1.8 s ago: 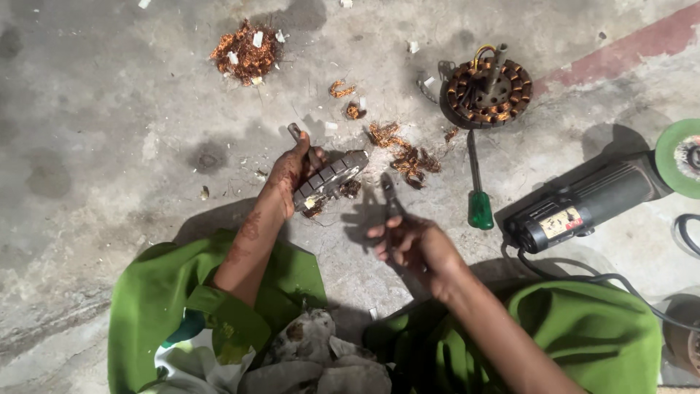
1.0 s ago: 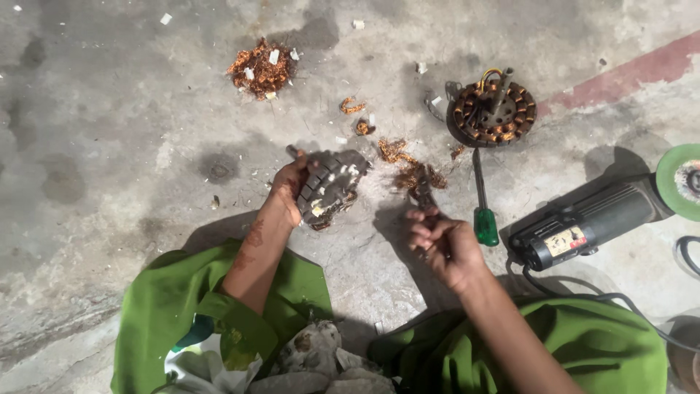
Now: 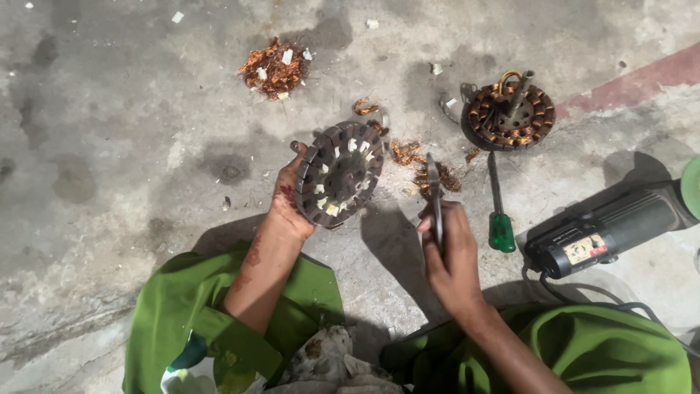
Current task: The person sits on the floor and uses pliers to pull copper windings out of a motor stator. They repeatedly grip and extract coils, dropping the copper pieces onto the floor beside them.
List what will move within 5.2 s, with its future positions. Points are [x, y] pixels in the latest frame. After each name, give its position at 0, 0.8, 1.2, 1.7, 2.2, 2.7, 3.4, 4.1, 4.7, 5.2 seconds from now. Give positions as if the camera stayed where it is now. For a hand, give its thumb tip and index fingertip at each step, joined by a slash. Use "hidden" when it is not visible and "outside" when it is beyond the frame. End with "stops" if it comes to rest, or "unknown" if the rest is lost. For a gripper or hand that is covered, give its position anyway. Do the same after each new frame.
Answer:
gray slotted stator core with shaft: [340, 174] [368, 188] [351, 170] [373, 188] [355, 175] [367, 183] [360, 176] [368, 186] [382, 200] [373, 198]
black pliers: [435, 197] [420, 197] stops
left hand: [304, 140]/[335, 143] [327, 151]/[373, 154] [318, 146]/[356, 137] [330, 160]/[369, 160] [313, 151]/[352, 143] [327, 156]/[366, 157] [318, 151]/[358, 150] [328, 151]/[359, 158] [343, 158]/[370, 167] [335, 157]/[361, 170]
right hand: [437, 240]/[426, 227] [411, 224]/[399, 224] [446, 200]/[443, 199] [368, 225]/[372, 227] [446, 223]/[438, 223] [384, 229]/[391, 237] [471, 185]/[476, 188] [468, 181]/[461, 174] [403, 212]/[402, 211] [461, 179]/[458, 182]

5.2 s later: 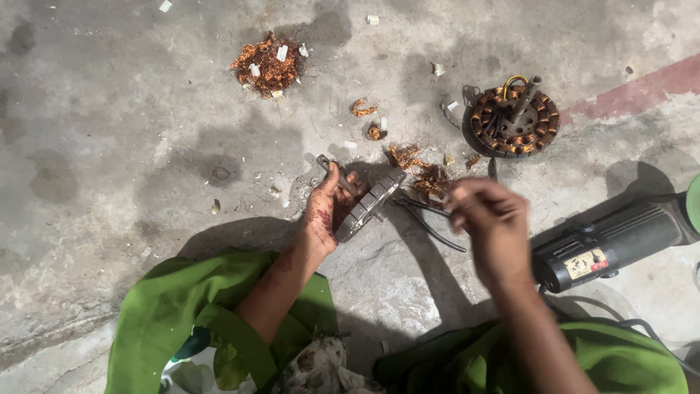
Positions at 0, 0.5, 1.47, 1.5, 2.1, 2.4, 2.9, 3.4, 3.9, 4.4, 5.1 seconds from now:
gray slotted stator core with shaft: [370, 205] [365, 192] [375, 201] [374, 200] [373, 198] [372, 197] [364, 191] [368, 199] [363, 198] stops
green-handled screwdriver: [493, 173] [493, 173] [493, 173] [493, 173] [493, 173] [493, 173] [493, 173] [465, 194] [433, 173] [429, 237] [418, 243]
left hand: [331, 162]/[357, 174] [328, 170]/[355, 170] [336, 173]/[368, 180] [335, 173]/[366, 179] [337, 180]/[359, 182] [334, 182]/[355, 182] [333, 168]/[364, 160] [331, 174]/[354, 178] [336, 178]/[354, 178] [328, 173]/[343, 182] [336, 174]/[346, 187]
right hand: [462, 191]/[458, 194] [421, 205]/[452, 163] [400, 243]/[402, 228] [408, 244]/[408, 225] [372, 252]/[364, 230] [369, 268]/[358, 230] [472, 201]/[481, 190] [480, 197]/[481, 179] [451, 212]/[444, 185] [447, 271]/[430, 253] [443, 282]/[433, 278]

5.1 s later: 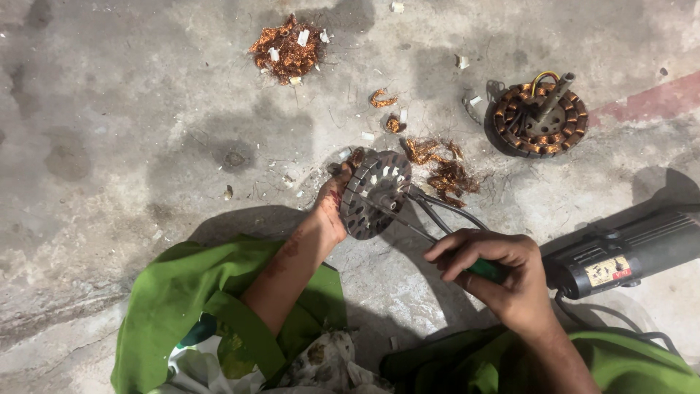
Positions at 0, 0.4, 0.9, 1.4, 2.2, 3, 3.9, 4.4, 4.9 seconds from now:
green-handled screwdriver: [437, 243] [458, 241] [444, 239] [431, 245] [438, 246] [449, 254] [449, 233] [452, 239] [455, 239]
left hand: [351, 167]/[360, 181] [351, 168]/[358, 183] [350, 165]/[359, 180] [351, 168]/[359, 178] [351, 167]/[359, 180] [351, 172]/[361, 180] [352, 168]/[369, 179] [364, 164]/[379, 169] [378, 171]/[367, 145]
right hand: [459, 284]/[450, 278] [480, 280]/[471, 274] [464, 276]/[458, 270] [445, 269]/[441, 279] [461, 280]/[453, 281] [471, 290]/[464, 288] [467, 269]/[461, 266] [465, 261]/[455, 260] [465, 243]/[452, 221]

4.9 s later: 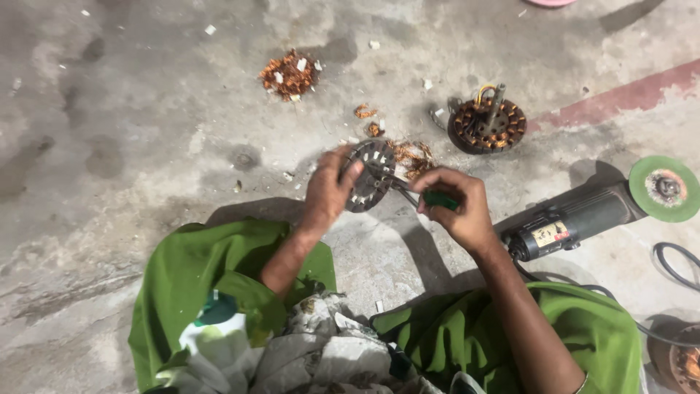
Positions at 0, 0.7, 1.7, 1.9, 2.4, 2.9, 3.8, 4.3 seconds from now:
green-handled screwdriver: [417, 189] [406, 202] [392, 196] [393, 195] [398, 196] [395, 193] [386, 191] [390, 195]
left hand: [362, 162]/[353, 143] [343, 184]/[343, 157] [347, 182]/[342, 151] [346, 183]/[344, 153] [348, 181]/[348, 151] [350, 180]/[345, 149] [353, 179]/[348, 147] [348, 183]/[345, 143]
right hand: [432, 210]/[419, 190] [411, 222]/[405, 199] [413, 222]/[391, 201] [406, 222]/[385, 196] [417, 222]/[396, 197] [412, 229]/[396, 197] [404, 215]/[385, 191] [401, 214]/[379, 197]

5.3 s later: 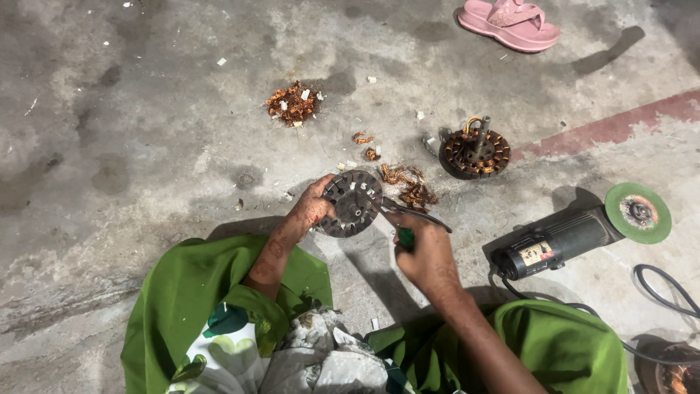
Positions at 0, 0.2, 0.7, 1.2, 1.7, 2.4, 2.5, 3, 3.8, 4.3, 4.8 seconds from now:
green-handled screwdriver: [393, 222] [370, 232] [382, 232] [381, 237] [378, 231] [391, 231] [387, 232] [384, 229] [384, 226] [400, 226] [396, 224]
left hand: [335, 216]/[337, 175] [332, 216]/[333, 176] [335, 212]/[341, 175] [326, 216]/[334, 177] [328, 217]/[334, 175] [330, 216]/[340, 180] [330, 217]/[339, 182] [331, 218]/[340, 177] [331, 215]/[339, 177] [332, 216]/[344, 177] [331, 217]/[343, 190]
right hand: [409, 248]/[395, 220] [368, 258]/[364, 227] [384, 254]/[379, 223] [383, 259]/[379, 229] [380, 254]/[379, 226] [396, 261]/[389, 228] [391, 260]/[383, 227] [387, 249]/[382, 221] [385, 245]/[383, 217] [402, 244]/[396, 221] [411, 247]/[393, 222]

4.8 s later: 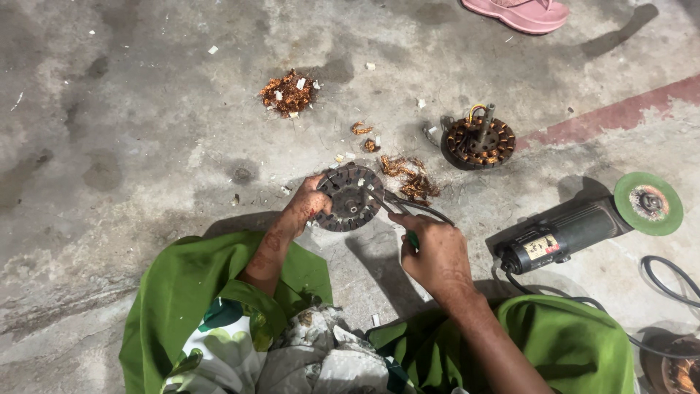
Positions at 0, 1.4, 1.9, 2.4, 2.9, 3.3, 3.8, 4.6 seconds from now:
green-handled screwdriver: [397, 218] [397, 215] [395, 209] [400, 213] [409, 213] [405, 217] [412, 220] [406, 218]
left hand: [330, 210]/[342, 182] [330, 210]/[339, 181] [332, 209]/[324, 175] [331, 210]/[339, 179] [332, 210]/[326, 176] [332, 210]/[337, 177] stops
right hand: [412, 241]/[393, 216] [409, 235]/[395, 217] [404, 225]/[392, 209] [409, 233]/[397, 219] [420, 232]/[408, 216] [419, 239]/[405, 228] stops

